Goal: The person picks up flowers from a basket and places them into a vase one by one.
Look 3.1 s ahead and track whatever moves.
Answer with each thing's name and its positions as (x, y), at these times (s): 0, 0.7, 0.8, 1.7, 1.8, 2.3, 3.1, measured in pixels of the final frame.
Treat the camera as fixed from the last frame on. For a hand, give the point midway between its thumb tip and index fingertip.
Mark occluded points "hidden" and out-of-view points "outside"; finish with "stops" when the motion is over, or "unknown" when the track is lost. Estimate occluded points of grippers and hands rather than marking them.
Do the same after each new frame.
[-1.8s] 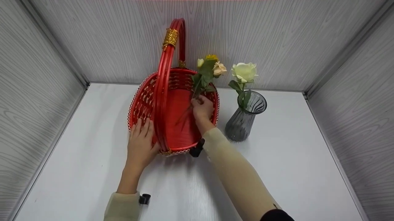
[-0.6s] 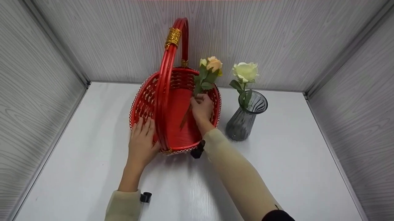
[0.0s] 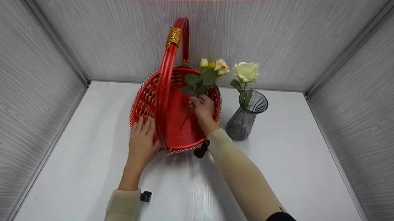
peach rose: (208, 80) (199, 79) (200, 79) (203, 80) (204, 80) (207, 83) (223, 87)
right hand: (192, 95) (192, 95) (192, 95) (196, 94) (197, 94) (202, 99) (216, 109)

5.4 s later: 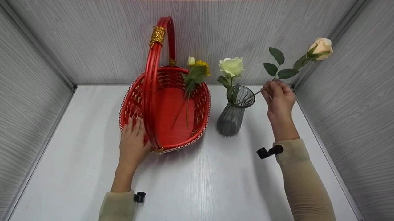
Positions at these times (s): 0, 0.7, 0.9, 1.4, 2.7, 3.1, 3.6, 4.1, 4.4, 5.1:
peach rose: (294, 70) (278, 63) (273, 63) (263, 65) (252, 83) stops
right hand: (268, 80) (257, 81) (254, 80) (248, 85) (250, 90) (238, 95) (211, 101) (195, 102) (186, 102) (180, 99)

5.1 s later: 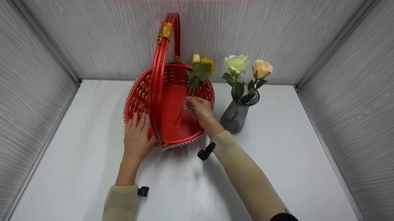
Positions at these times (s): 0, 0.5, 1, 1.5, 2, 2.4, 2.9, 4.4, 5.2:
yellow sunflower: (200, 75) (200, 75) (200, 75) (200, 75) (200, 75) (200, 75) (201, 75) (199, 75) (186, 76)

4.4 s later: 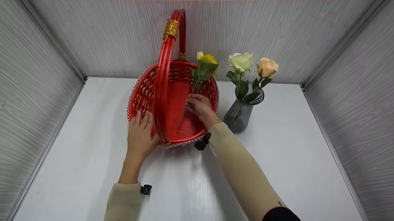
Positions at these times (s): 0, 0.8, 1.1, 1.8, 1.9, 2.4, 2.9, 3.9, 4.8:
yellow sunflower: (203, 73) (190, 74) (188, 74) (199, 71) (199, 70) (201, 67) (207, 63) (217, 62) (238, 62)
right hand: (186, 95) (182, 96) (183, 94) (187, 92) (188, 92) (189, 92) (194, 90) (205, 91) (222, 92)

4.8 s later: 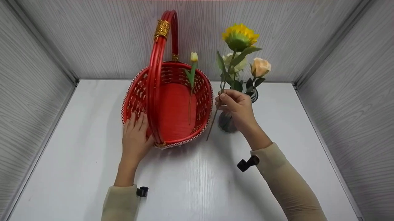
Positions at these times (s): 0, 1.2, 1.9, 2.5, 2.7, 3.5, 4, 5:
yellow sunflower: (232, 62) (286, 59) (320, 61) (297, 50) (279, 51) (252, 70) (253, 77) (253, 77)
right hand: (217, 92) (257, 77) (281, 70) (261, 74) (252, 78) (245, 82) (252, 93) (200, 97)

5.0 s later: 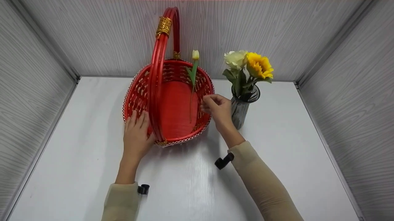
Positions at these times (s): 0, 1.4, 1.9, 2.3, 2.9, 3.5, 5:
right hand: (201, 95) (190, 89) (192, 89) (191, 90) (190, 92) (187, 93) (182, 94)

